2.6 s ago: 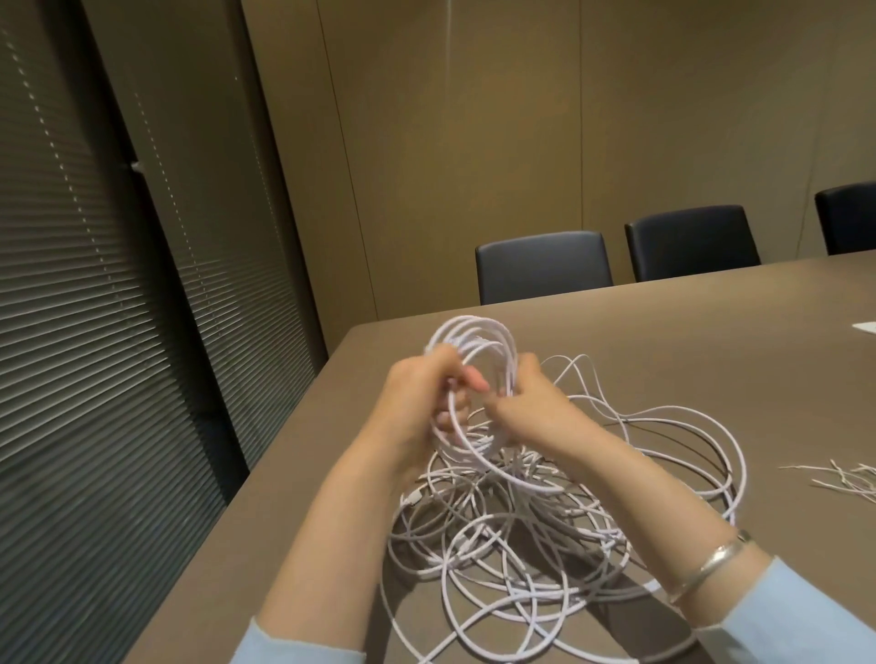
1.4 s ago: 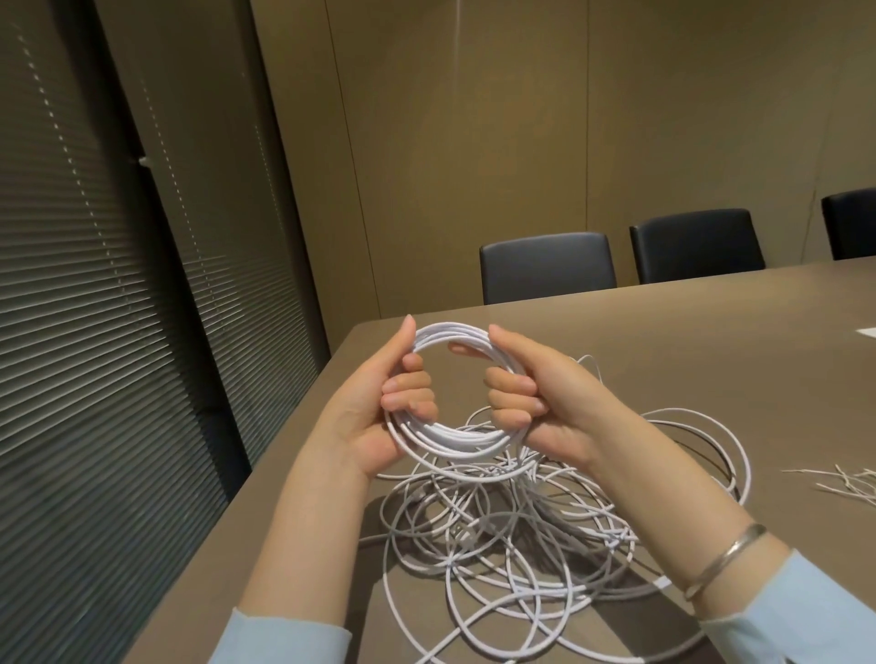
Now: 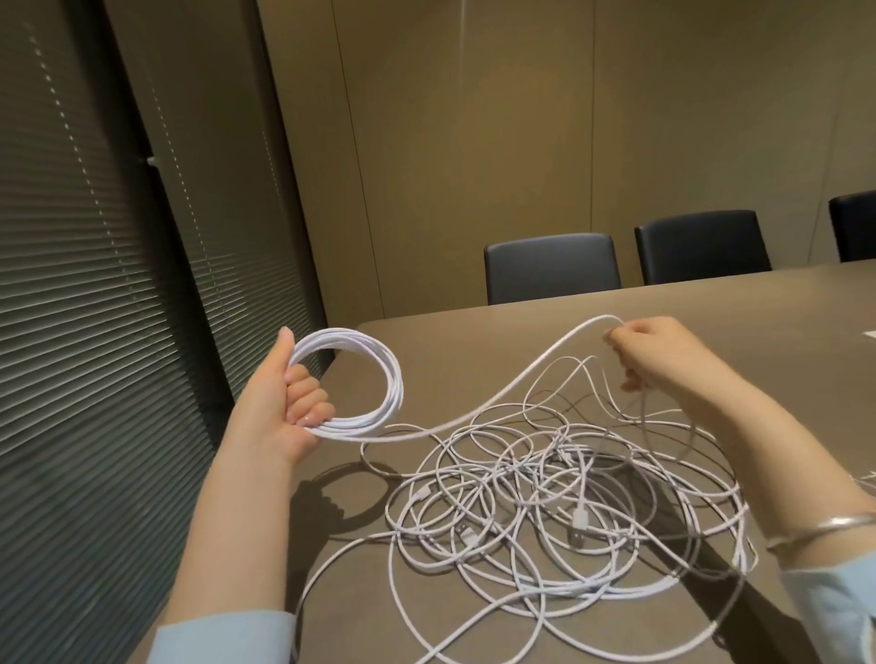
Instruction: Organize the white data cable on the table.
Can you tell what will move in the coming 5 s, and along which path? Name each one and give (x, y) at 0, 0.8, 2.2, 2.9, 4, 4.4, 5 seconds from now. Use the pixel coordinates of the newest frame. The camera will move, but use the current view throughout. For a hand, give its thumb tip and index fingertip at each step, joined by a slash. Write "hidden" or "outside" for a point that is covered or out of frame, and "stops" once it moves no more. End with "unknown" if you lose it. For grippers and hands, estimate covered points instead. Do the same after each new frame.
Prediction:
coiled white data cable: (345, 385) (455, 379) (473, 378) (369, 362) (481, 412) (451, 391) (486, 382)
left hand: (289, 324)/(280, 384) (441, 391)/(430, 350) (416, 317)/(420, 366) (304, 324)/(316, 362) (437, 338)/(465, 371) (396, 340)/(418, 369) (429, 307)/(434, 366)
right hand: (604, 329)/(607, 362) (438, 393)/(485, 461) (493, 361)/(474, 356) (532, 400)/(590, 455) (449, 345)/(454, 389) (457, 364)/(458, 378) (501, 363)/(482, 348)

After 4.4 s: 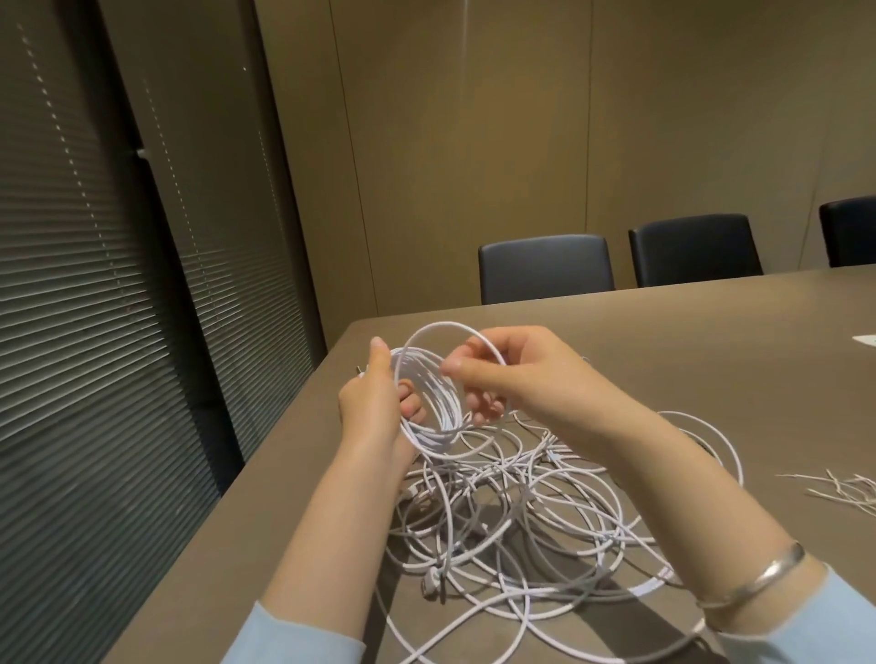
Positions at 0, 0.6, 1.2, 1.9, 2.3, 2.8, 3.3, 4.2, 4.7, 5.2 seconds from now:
coiled white data cable: (438, 390) (473, 382) (453, 371) (357, 341) (354, 342) (374, 350) (409, 399) (488, 436) (510, 453) (399, 352)
left hand: (383, 338)/(405, 367) (416, 304)/(420, 365) (411, 309)/(410, 350) (289, 301)/(308, 336) (285, 301)/(305, 335) (313, 299)/(325, 337) (390, 329)/(374, 367) (472, 334)/(457, 393) (503, 350)/(482, 400) (337, 305)/(340, 363)
right hand: (443, 363)/(444, 377) (489, 362)/(470, 347) (461, 332)/(451, 343) (457, 471)/(488, 482) (507, 420)/(528, 436) (554, 358)/(581, 378) (592, 313)/(585, 297) (473, 361)/(454, 339) (476, 377)/(477, 333) (399, 403)/(415, 471)

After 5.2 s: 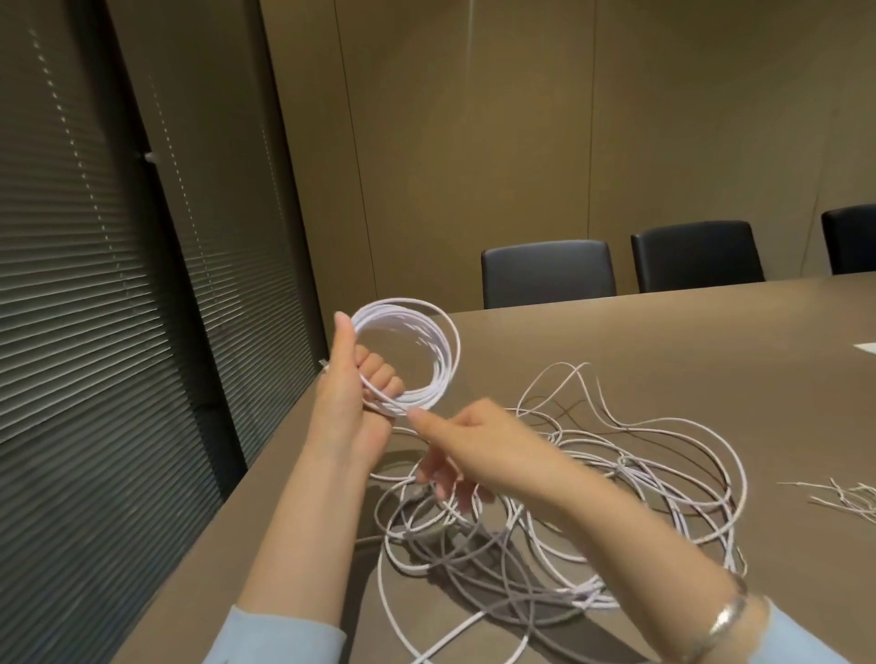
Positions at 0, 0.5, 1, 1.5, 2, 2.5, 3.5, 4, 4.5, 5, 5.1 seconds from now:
coiled white data cable: (405, 357) (402, 366) (421, 374) (495, 406) (661, 464) (697, 491) (703, 520) (705, 522) (694, 489) (682, 450) (675, 449)
white twist tie: hidden hidden hidden hidden hidden hidden (795, 482) (794, 425) (724, 450) (708, 478) (709, 474)
left hand: (345, 310)/(347, 367) (335, 317)/(347, 368) (369, 320)/(373, 359) (478, 363)/(440, 391) (645, 384)/(618, 433) (674, 405)/(646, 454) (709, 433)/(677, 460) (703, 477)/(685, 478) (671, 445)/(657, 456) (659, 409)/(659, 424) (652, 410)/(651, 423)
right hand: (405, 408)/(421, 475) (437, 410)/(447, 416) (477, 375)/(462, 375) (499, 364)/(492, 362) (693, 378)/(644, 438) (714, 416)/(718, 474) (838, 480)/(817, 472) (794, 413)/(799, 421) (716, 452)/(732, 458) (686, 476)/(691, 484) (700, 470)/(687, 481)

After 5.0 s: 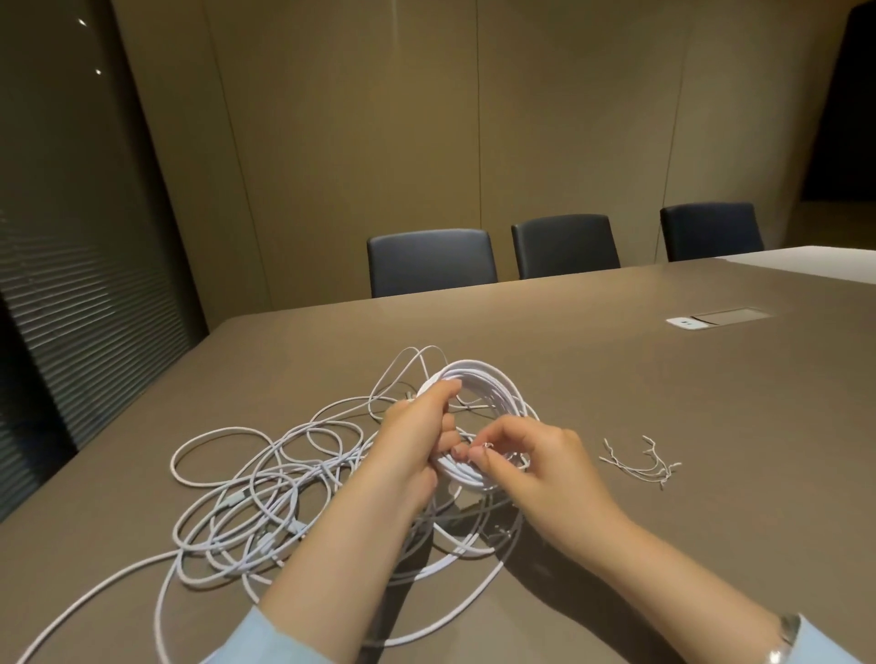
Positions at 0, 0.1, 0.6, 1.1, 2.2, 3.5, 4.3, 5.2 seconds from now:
coiled white data cable: (476, 423) (472, 423) (463, 438) (490, 445) (495, 526) (462, 552) (447, 584) (471, 485)
white twist tie: (486, 448) (483, 444) (480, 467) (513, 419) (498, 454) (492, 443) (475, 470) (480, 401)
left hand: (462, 386)/(455, 401) (456, 387)/(449, 400) (452, 406)/(442, 423) (476, 394)/(478, 446) (542, 477)/(552, 433) (495, 463)/(505, 463) (499, 505)/(490, 521) (493, 414)/(495, 406)
right hand: (469, 448)/(472, 455) (470, 441)/(468, 453) (437, 490)/(459, 467) (479, 447)/(496, 434) (485, 446)/(481, 469) (501, 466)/(494, 450) (478, 470)/(464, 462) (498, 403)/(491, 400)

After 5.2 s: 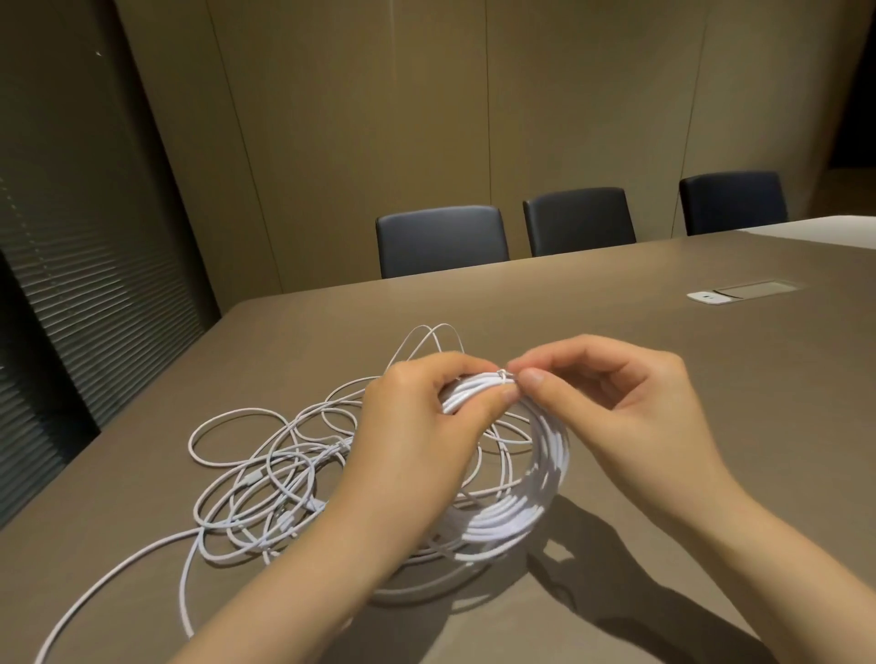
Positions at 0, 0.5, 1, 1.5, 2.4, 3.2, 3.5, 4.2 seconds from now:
coiled white data cable: (495, 463) (506, 469) (502, 469) (464, 448) (498, 525) (466, 454) (455, 448) (474, 465)
white twist tie: (504, 375) (506, 369) (513, 375) (480, 421) (418, 507) (424, 513) (416, 496) (438, 513)
left hand: (518, 389)/(519, 380) (494, 381)/(516, 381) (510, 384)/(530, 388) (472, 358)/(484, 378) (501, 394)/(484, 443) (460, 382)/(471, 413) (444, 378)/(461, 405) (463, 393)/(472, 422)
right hand: (523, 377)/(516, 374) (518, 389)/(514, 367) (535, 380)/(523, 377) (507, 408)/(492, 332) (475, 477)/(479, 485) (488, 426)/(475, 421) (597, 396)/(592, 400) (613, 420)/(620, 426)

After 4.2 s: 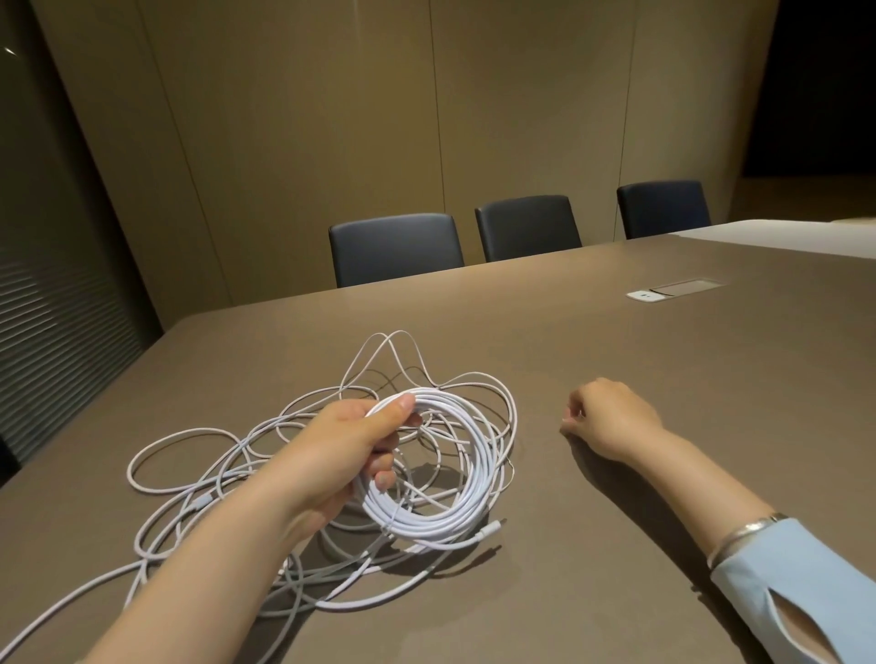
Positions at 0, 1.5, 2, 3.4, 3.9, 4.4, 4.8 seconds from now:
coiled white data cable: (431, 467) (431, 461) (433, 466) (454, 466) (450, 459) (450, 462) (456, 478)
white twist tie: (397, 518) (389, 517) (395, 522) (413, 526) hidden hidden hidden
white twist tie: hidden (436, 411) (440, 409) (457, 396) (474, 391) (469, 390) (488, 418)
left hand: (417, 396)/(428, 425) (419, 365)/(423, 409) (433, 378)/(420, 407) (439, 391)/(443, 396) (445, 392)/(453, 401) (454, 396)/(456, 400) (486, 428)/(488, 432)
right hand: (563, 415)/(570, 419) (450, 412)/(448, 412) (446, 411)/(445, 414) (463, 395)/(469, 389) (478, 394)/(466, 393) (470, 390)/(469, 400) (485, 424)/(496, 438)

